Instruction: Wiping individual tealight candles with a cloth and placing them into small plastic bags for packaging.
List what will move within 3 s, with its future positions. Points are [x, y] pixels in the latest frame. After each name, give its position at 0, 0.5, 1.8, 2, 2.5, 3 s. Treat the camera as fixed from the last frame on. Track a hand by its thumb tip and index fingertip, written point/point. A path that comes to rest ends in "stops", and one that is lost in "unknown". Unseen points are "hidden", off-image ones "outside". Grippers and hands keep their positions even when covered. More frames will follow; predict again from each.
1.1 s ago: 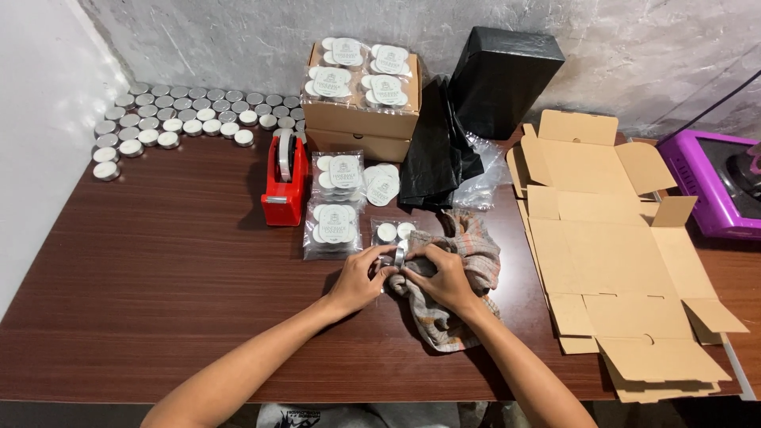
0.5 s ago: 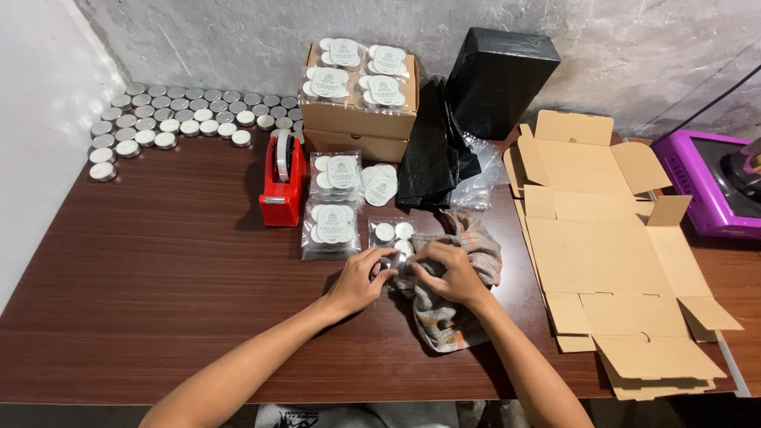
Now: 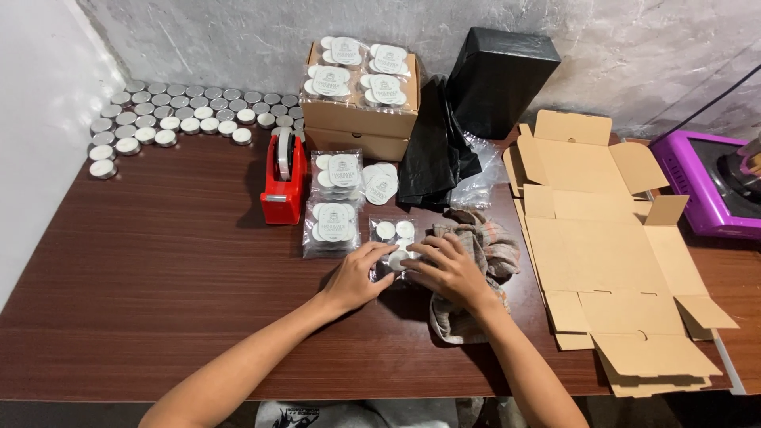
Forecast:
white tealight candle in metal cup: [397, 259] hidden [390, 259] [389, 259] [386, 247] [386, 247]
left hand: [394, 274]/[397, 248] [383, 297]/[376, 262] [384, 277]/[381, 275] [385, 278]/[382, 275] [377, 285]/[373, 281] [364, 285]/[370, 277]
right hand: [407, 268]/[406, 263] [417, 256]/[418, 252] [392, 274]/[398, 277] [392, 279]/[397, 277] [407, 263]/[408, 262] [414, 264]/[417, 253]

